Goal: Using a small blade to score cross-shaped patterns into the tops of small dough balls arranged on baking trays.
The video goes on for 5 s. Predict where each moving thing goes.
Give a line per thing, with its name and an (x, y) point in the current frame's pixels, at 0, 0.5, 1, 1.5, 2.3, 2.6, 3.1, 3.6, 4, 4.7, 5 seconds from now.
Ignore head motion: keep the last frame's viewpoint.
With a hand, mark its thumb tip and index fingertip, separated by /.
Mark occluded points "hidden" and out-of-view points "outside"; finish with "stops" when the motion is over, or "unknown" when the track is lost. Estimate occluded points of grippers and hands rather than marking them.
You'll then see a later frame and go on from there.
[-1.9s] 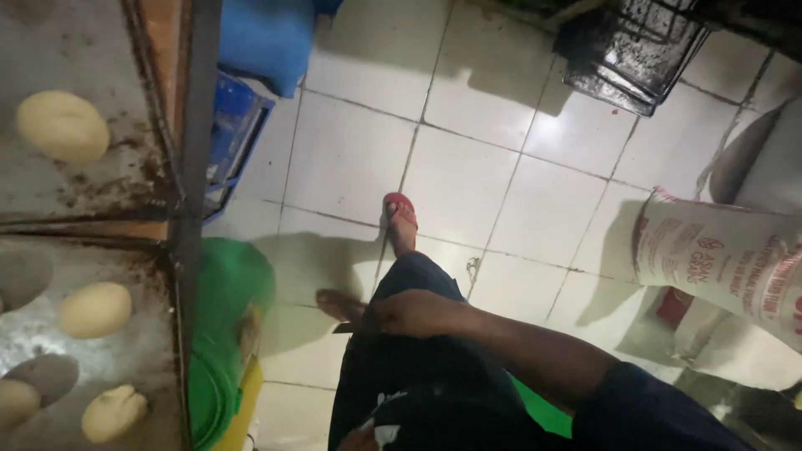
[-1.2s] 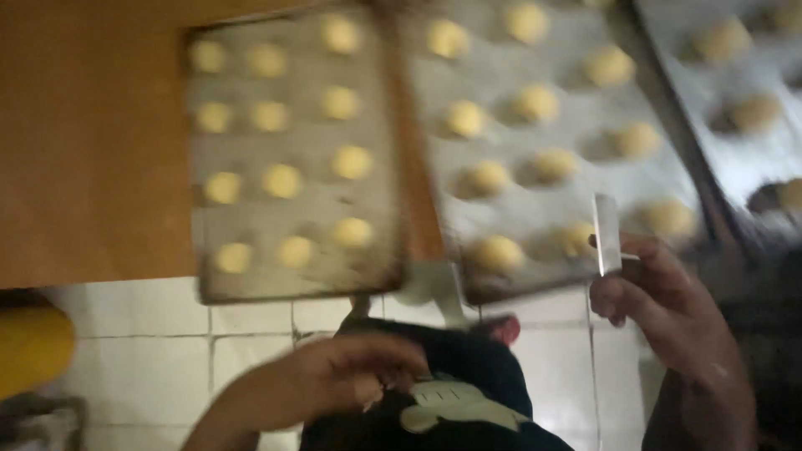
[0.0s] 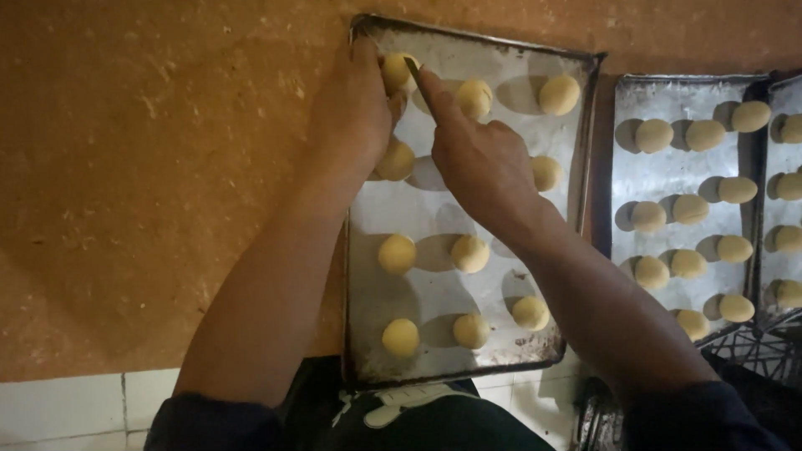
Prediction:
small metal blade: (420, 83) (444, 97) (436, 108) (406, 54) (504, 89) (534, 131) (537, 130) (527, 121) (613, 104) (606, 99) (633, 137)
left hand: (395, 93)/(378, 68) (392, 82)/(390, 48) (400, 72)/(394, 56) (396, 91)/(388, 59) (478, 113)/(464, 97) (475, 115)/(471, 76) (482, 108)/(487, 76) (487, 109)/(476, 94) (551, 122)/(545, 84) (557, 120)/(558, 99) (567, 115)/(573, 86)
right hand: (454, 146)/(422, 72) (475, 152)/(449, 84) (472, 167)/(444, 99) (463, 129)/(423, 59) (524, 149)/(515, 90) (559, 190)/(538, 133) (564, 187)/(548, 130) (554, 183)/(536, 120) (628, 165)/(618, 106) (613, 168)/(610, 105) (655, 215)/(637, 138)

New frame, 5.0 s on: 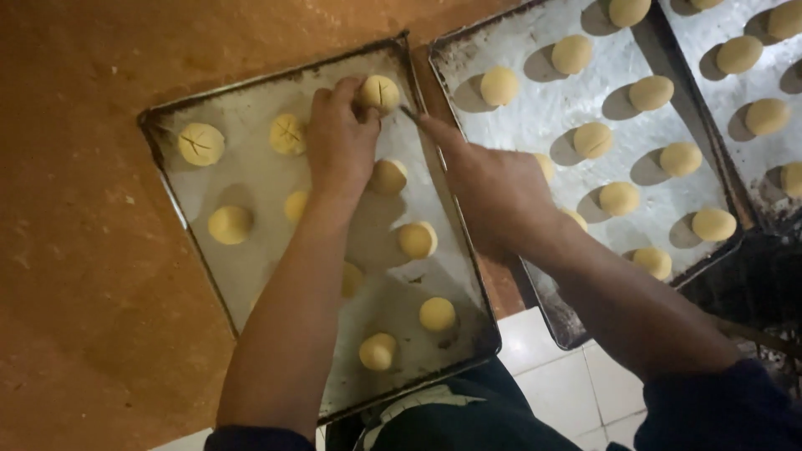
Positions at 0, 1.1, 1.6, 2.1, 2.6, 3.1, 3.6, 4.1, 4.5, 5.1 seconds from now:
small metal blade: (411, 116) (201, 255) (230, 263) (226, 266) (189, 244) (284, 228) (307, 226) (316, 224) (321, 226) (385, 178)
left hand: (376, 110)/(366, 80) (231, 251)/(196, 236) (220, 240)/(193, 215) (216, 243)/(194, 225) (225, 241)/(196, 233) (306, 236)/(269, 221) (305, 229)/(275, 209) (306, 222)/(274, 199) (309, 216)/(279, 206) (390, 190)/(366, 178)
right hand: (475, 185)/(423, 114) (266, 290)/(215, 251) (292, 304)/(235, 263) (296, 294)/(234, 256) (267, 274)/(205, 245) (342, 267)/(290, 225) (368, 267)/(313, 224) (380, 269)/(326, 227) (382, 261)/(333, 222) (444, 223)/(405, 192)

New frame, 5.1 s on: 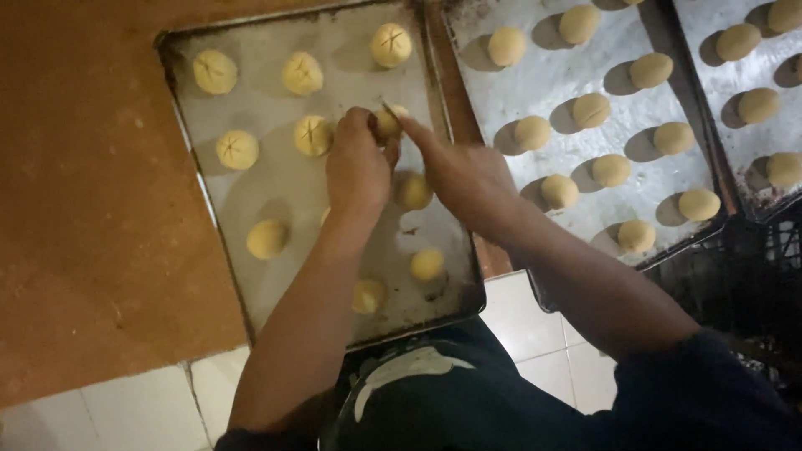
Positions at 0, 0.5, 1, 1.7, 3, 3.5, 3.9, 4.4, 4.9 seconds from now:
small metal blade: (391, 113) (393, 100) (393, 97) (249, 254) (239, 234) (333, 235) (340, 239) (339, 230) (314, 207)
left hand: (394, 136)/(372, 122) (399, 139)/(374, 116) (389, 130)/(374, 107) (272, 266)/(238, 254) (266, 245)/(236, 231) (313, 254)/(281, 234) (338, 241)/(312, 225) (343, 235)/(313, 223) (347, 227)/(314, 219)
right hand: (443, 164)/(409, 127) (443, 153)/(408, 109) (445, 136)/(408, 101) (313, 283)/(265, 252) (298, 268)/(249, 236) (386, 280)/(353, 242) (400, 276)/(348, 240) (401, 262)/(351, 233) (382, 243)/(337, 214)

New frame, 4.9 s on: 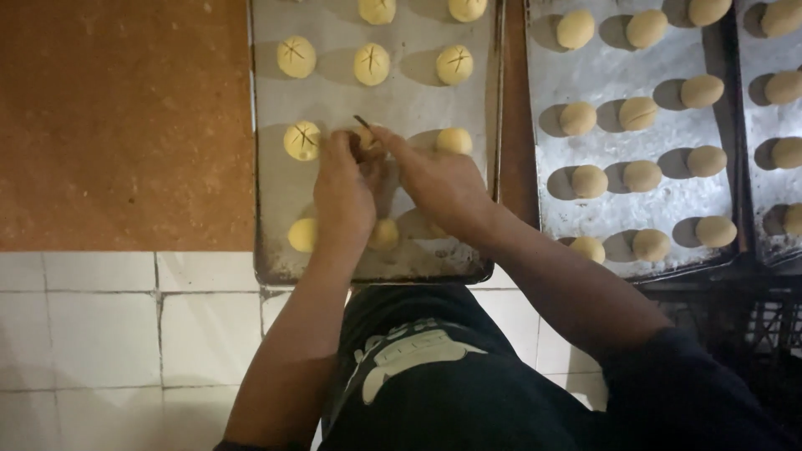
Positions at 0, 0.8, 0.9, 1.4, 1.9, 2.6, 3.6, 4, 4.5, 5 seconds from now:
small metal blade: (363, 123) (468, 135) (487, 170) (478, 150) (463, 118) (290, 251) (317, 254) (291, 235) (380, 248) (399, 245)
dough ball: (303, 234) (303, 234) (303, 234) (303, 234) (303, 234) (304, 238) (316, 219) (312, 217) (317, 222) (317, 222)
left hand: (384, 159)/(356, 141) (456, 160)/(439, 136) (453, 152)/(444, 128) (454, 150)/(445, 123) (455, 149)/(440, 124) (313, 258)/(281, 241) (302, 239)/(290, 221) (309, 235)/(284, 228) (386, 258)/(357, 240) (390, 250)/(361, 228)
right hand: (416, 178)/(383, 136) (501, 195)/(480, 150) (522, 218)/(497, 171) (515, 208)/(487, 158) (501, 178)/(474, 135) (338, 282)/(298, 255) (366, 293)/(328, 260) (352, 270)/(313, 245) (415, 287)/(387, 247) (438, 285)/(409, 253)

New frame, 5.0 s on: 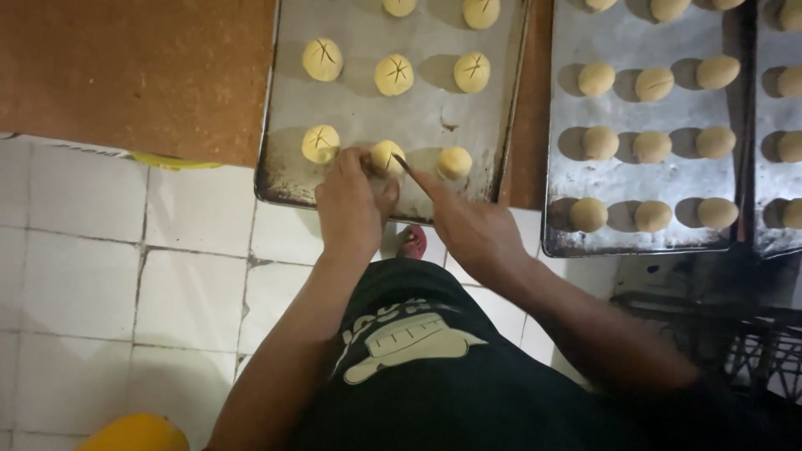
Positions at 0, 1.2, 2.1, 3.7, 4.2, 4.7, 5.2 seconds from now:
small metal blade: (403, 165) (477, 170) (484, 165) (689, 88) outside outside outside
metal baking tray of dough balls: (396, 50) (396, 50) (396, 50) (335, 84) (546, 77) outside outside
dough ball: (399, 4) hidden hidden (354, 24) (618, 32) outside outside
dough ball: (481, 11) (481, 11) (481, 11) (424, 46) (639, 71) outside outside
dough ball: (322, 59) (322, 59) (322, 59) (255, 105) (490, 76) outside outside
dough ball: (393, 75) (393, 75) (393, 75) (330, 120) (541, 108) outside outside
dough ball: (471, 73) (471, 73) (471, 73) (411, 114) (603, 125) outside outside
dough ball: (321, 144) (321, 144) (321, 144) (264, 187) (485, 146) (794, 89) outside
dough ball: (386, 158) (386, 156) (386, 156) (334, 194) (531, 170) outside outside
dough ball: (454, 163) (454, 163) (464, 160) (412, 194) (593, 191) outside outside
left hand: (392, 180)/(366, 153) (447, 192)/(419, 156) (467, 179)/(451, 153) (339, 225)/(353, 237) unknown
right hand: (438, 213)/(412, 176) (501, 215)/(477, 174) (510, 221)/(490, 183) (691, 136)/(693, 112) outside outside outside

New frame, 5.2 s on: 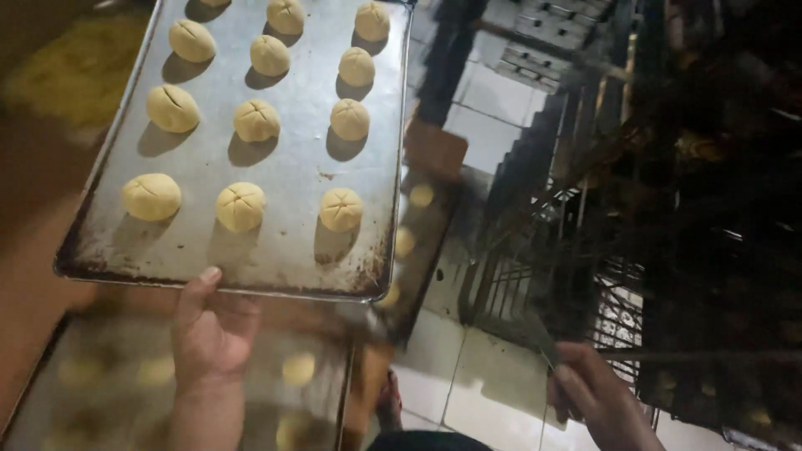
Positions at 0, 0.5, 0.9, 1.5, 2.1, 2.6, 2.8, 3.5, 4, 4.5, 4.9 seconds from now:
small metal blade: (543, 341) (558, 379) (508, 381) (430, 384) outside outside outside outside outside outside outside
metal baking tray of dough balls: (251, 113) (172, 171) hidden hidden hidden hidden hidden hidden hidden hidden hidden
dough ball: (257, 120) (184, 123) hidden hidden hidden hidden hidden hidden hidden hidden hidden
dough ball: (350, 119) (283, 108) hidden hidden hidden hidden hidden hidden hidden hidden hidden
dough ball: (152, 197) (47, 185) hidden hidden hidden hidden hidden hidden hidden hidden hidden
dough ball: (239, 207) (160, 189) hidden hidden hidden hidden hidden hidden hidden hidden hidden
dough ball: (340, 209) (278, 193) hidden hidden hidden hidden hidden hidden hidden hidden hidden
left hand: (215, 273)/(211, 235) (128, 257)/(114, 222) unknown
right hand: (562, 370)/(549, 359) (584, 403)/(574, 392) unknown

